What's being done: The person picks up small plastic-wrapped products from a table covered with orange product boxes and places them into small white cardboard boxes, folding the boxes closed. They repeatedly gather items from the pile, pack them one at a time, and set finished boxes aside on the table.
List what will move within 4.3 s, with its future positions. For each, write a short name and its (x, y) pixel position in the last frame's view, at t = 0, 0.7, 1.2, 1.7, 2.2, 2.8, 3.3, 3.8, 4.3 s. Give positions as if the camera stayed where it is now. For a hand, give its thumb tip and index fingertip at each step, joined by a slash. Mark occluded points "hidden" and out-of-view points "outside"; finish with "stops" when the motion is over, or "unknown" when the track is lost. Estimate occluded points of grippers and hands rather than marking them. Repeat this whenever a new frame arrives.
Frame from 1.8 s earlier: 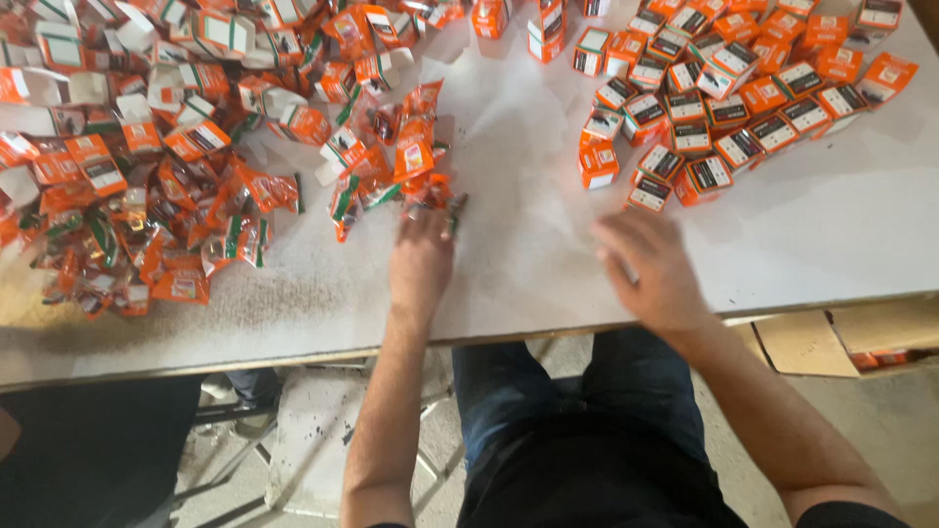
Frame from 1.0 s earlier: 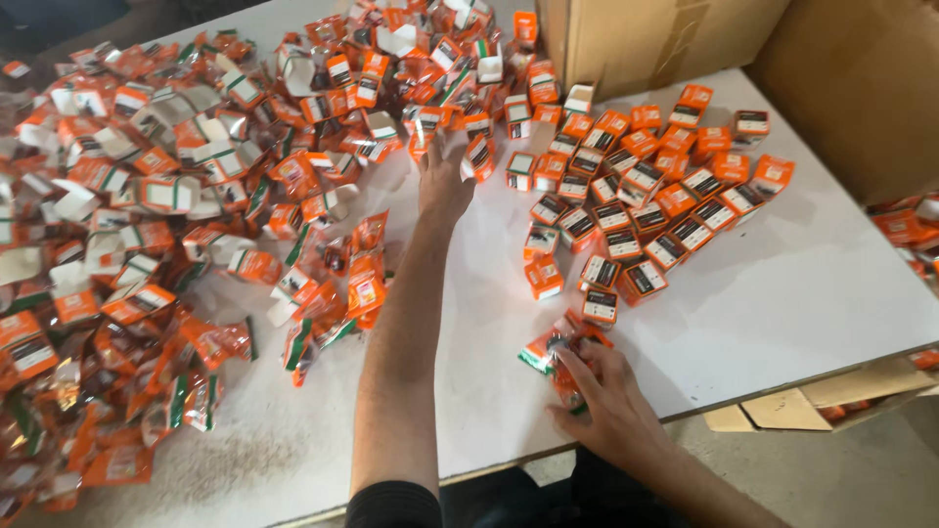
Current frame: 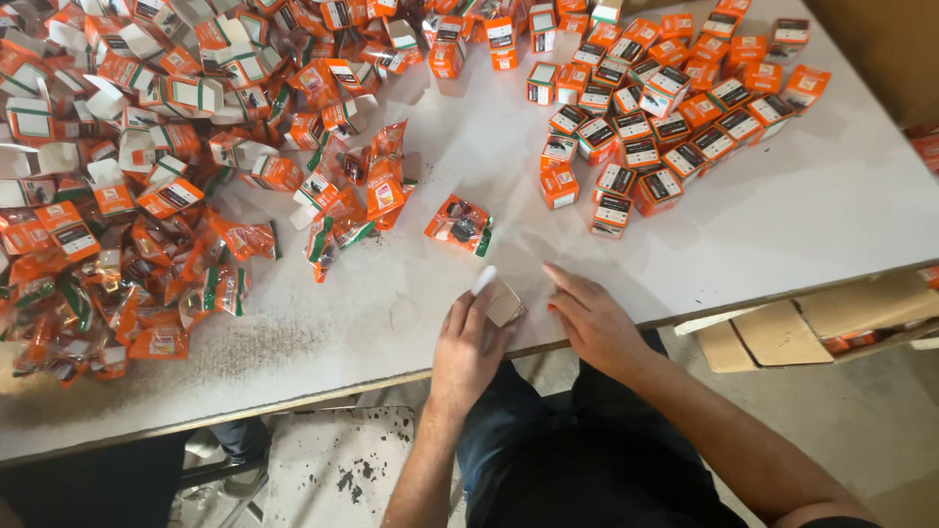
orange and green plastic packet: hidden hidden (576, 281) (524, 293) (531, 302) (529, 310) (528, 307) hidden hidden
small orange and white box: (499, 301) (529, 311) (523, 298) (515, 300) (524, 298) (524, 303) (534, 300) (532, 299) (530, 313)
left hand: (509, 332)/(487, 290) (506, 333)/(517, 306) (541, 317)/(520, 284) (537, 326)/(510, 274) (549, 321)/(522, 285) (541, 325)/(527, 289) (534, 326)/(521, 313) (531, 330)/(530, 307) (535, 333)/(518, 322)
right hand: (554, 313)/(551, 298) (543, 287)/(545, 268) (554, 295)/(564, 247) (532, 325)/(531, 286) (542, 310)/(539, 286) (544, 317)/(540, 291) (541, 312)/(528, 293) (548, 319)/(556, 270) (541, 322)/(533, 301)

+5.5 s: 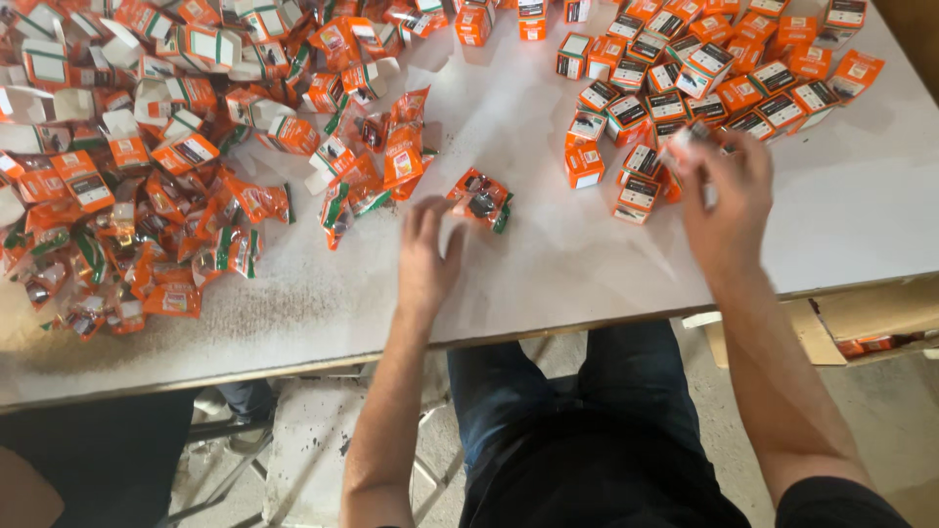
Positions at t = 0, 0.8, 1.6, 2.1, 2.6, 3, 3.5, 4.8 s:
orange and green plastic packet: (480, 199) (534, 249) (564, 302) (585, 278) (531, 245) (547, 270) (549, 277) hidden
small orange and white box: (682, 151) (737, 76) stops
small orange and white box: hidden (347, 39) (538, 283) (541, 269) (529, 254) (544, 276) (548, 279) (551, 283)
left hand: (459, 232)/(448, 200) (400, 84)/(379, 56) (522, 308)/(523, 285) (546, 293)/(531, 256) (546, 304)/(526, 254) (556, 303)/(540, 265) (556, 306)/(544, 271) (544, 303)/(522, 283)
right hand: (689, 170)/(691, 147) (539, 298)/(511, 287) (556, 266)/(557, 255) (586, 288)/(601, 246) (508, 286)/(519, 270) (571, 289)/(553, 275) (562, 299)/(556, 266) (558, 308)/(547, 276)

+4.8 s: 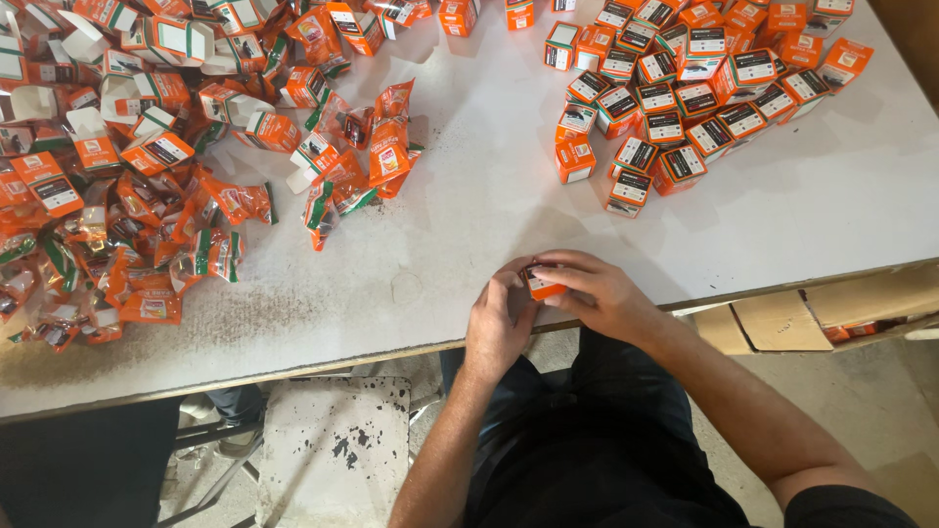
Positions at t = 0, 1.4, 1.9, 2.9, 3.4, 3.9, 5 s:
small orange and white box: (544, 280) (726, 186) (707, 159) (714, 64) stops
orange and green plastic packet: hidden hidden hidden (441, 310) (441, 310) (447, 317) (569, 230)
left hand: (537, 300)/(514, 280) (192, 65)/(141, 69) (282, 115)/(258, 83) (278, 263)/(182, 215) (308, 173)/(263, 145) (470, 267)/(448, 206) (395, 184)/(353, 146)
right hand: (551, 305)/(539, 273) (698, 226)/(731, 183) (671, 208)/(713, 169) (414, 280)/(376, 216) (457, 232)/(436, 191) (480, 139)/(483, 86) (568, 231)/(546, 213)

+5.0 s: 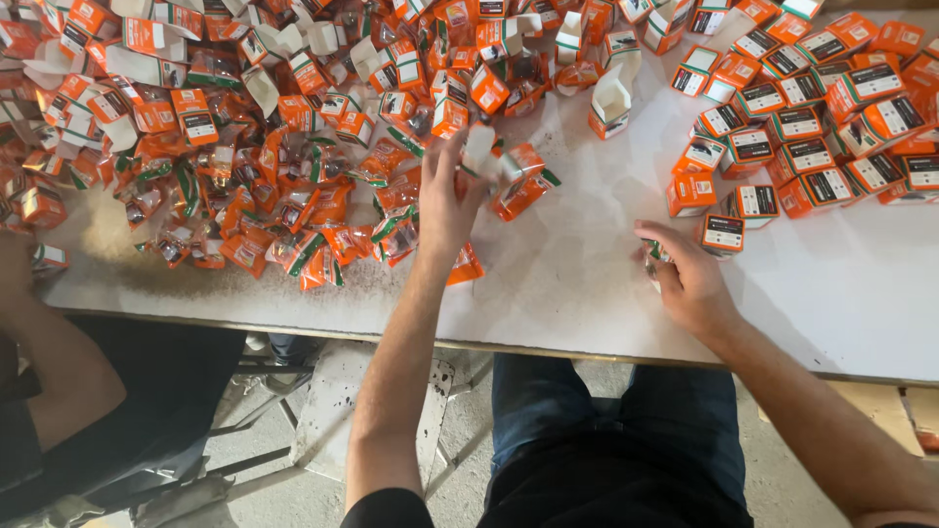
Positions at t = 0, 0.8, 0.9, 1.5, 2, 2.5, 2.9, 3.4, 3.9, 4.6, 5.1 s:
small orange and white box: (475, 155) (615, 297) (613, 291) (595, 301) (610, 296) (606, 292) (607, 282) (613, 276) (621, 304) (621, 310) (613, 318)
orange and green plastic packet: (656, 261) (658, 287) (657, 283) (621, 281) (618, 300) (617, 298) (619, 301) (622, 306) (624, 310) hidden hidden
left hand: (493, 179)/(463, 134) (591, 323)/(606, 301) (593, 322)/(600, 301) (606, 324)/(605, 273) (617, 323)/(612, 289) (613, 325)/(610, 282) (609, 324)/(609, 292) (608, 316)/(617, 292) (615, 338)/(618, 314) (607, 328)/(600, 306) (614, 336)/(600, 300)
right hand: (655, 262)/(637, 238) (642, 286)/(651, 269) (636, 281)/(643, 266) (604, 307)/(608, 288) (630, 309)/(622, 296) (624, 300)/(625, 278) (618, 314)/(615, 281) (628, 297)/(621, 280) (632, 294)/(604, 286) (630, 337)/(614, 299) (616, 332)/(611, 301)

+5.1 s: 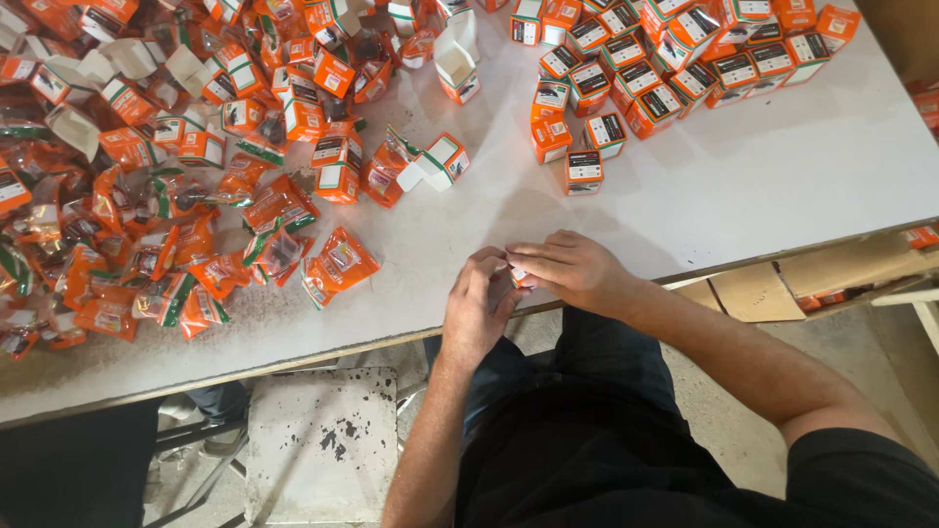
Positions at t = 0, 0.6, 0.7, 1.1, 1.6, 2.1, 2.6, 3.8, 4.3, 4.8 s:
small orange and white box: (522, 274) (528, 279) (527, 276) (535, 270) (531, 269) (541, 270) (539, 274) (769, 115) stops
small orange and white box: (442, 161) (442, 161) (442, 161) (442, 161) (442, 161) (442, 161) (442, 161) (476, 221) (502, 253) (514, 268)
orange and green plastic packet: (339, 265) (339, 265) (339, 265) (339, 265) (339, 265) (339, 265) (339, 265) (551, 290) hidden hidden
left hand: (527, 292)/(503, 261) (526, 298)/(516, 270) (524, 295)/(521, 277) (526, 293)/(526, 263) (532, 294)/(535, 257) (525, 294)/(538, 273) (513, 306)/(520, 283) (474, 221)/(476, 194) (496, 272)/(487, 236) (499, 259)/(489, 263)
right hand: (527, 287)/(513, 259) (536, 294)/(520, 267) (543, 294)/(523, 266) (555, 282)/(547, 262) (555, 281)/(548, 269) (568, 274)/(555, 258) (560, 298)/(553, 261) (532, 279)/(516, 265) (534, 298)/(539, 287) (523, 253)/(523, 230)

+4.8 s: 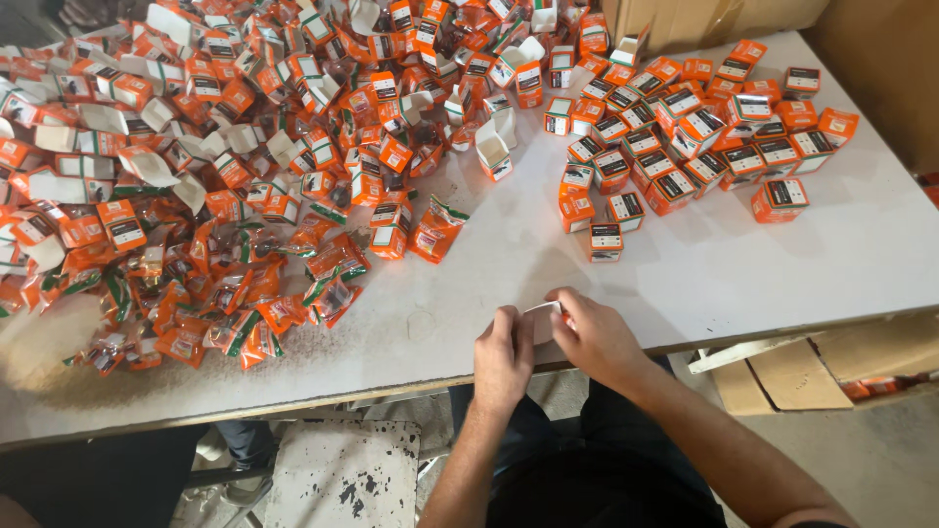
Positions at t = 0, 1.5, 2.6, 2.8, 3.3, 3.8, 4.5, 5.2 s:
small orange and white box: (538, 326) (543, 320) (545, 312) (541, 305) (539, 311) (537, 322) (549, 323) (793, 200)
orange and green plastic packet: hidden (546, 324) (542, 309) (540, 299) hidden hidden hidden hidden
left hand: (526, 318)/(516, 321) (549, 350)/(539, 310) (548, 347)/(528, 313) (540, 343)/(534, 312) (544, 340)/(535, 318) (537, 343)/(512, 321) (524, 351)/(524, 331) (410, 244)/(379, 220)
right hand: (548, 313)/(549, 293) (544, 325)/(542, 309) (550, 315)/(549, 283) (546, 312)/(556, 285) (551, 327)/(538, 310) (548, 337)/(537, 315) (565, 351)/(555, 333) (421, 263)/(418, 231)

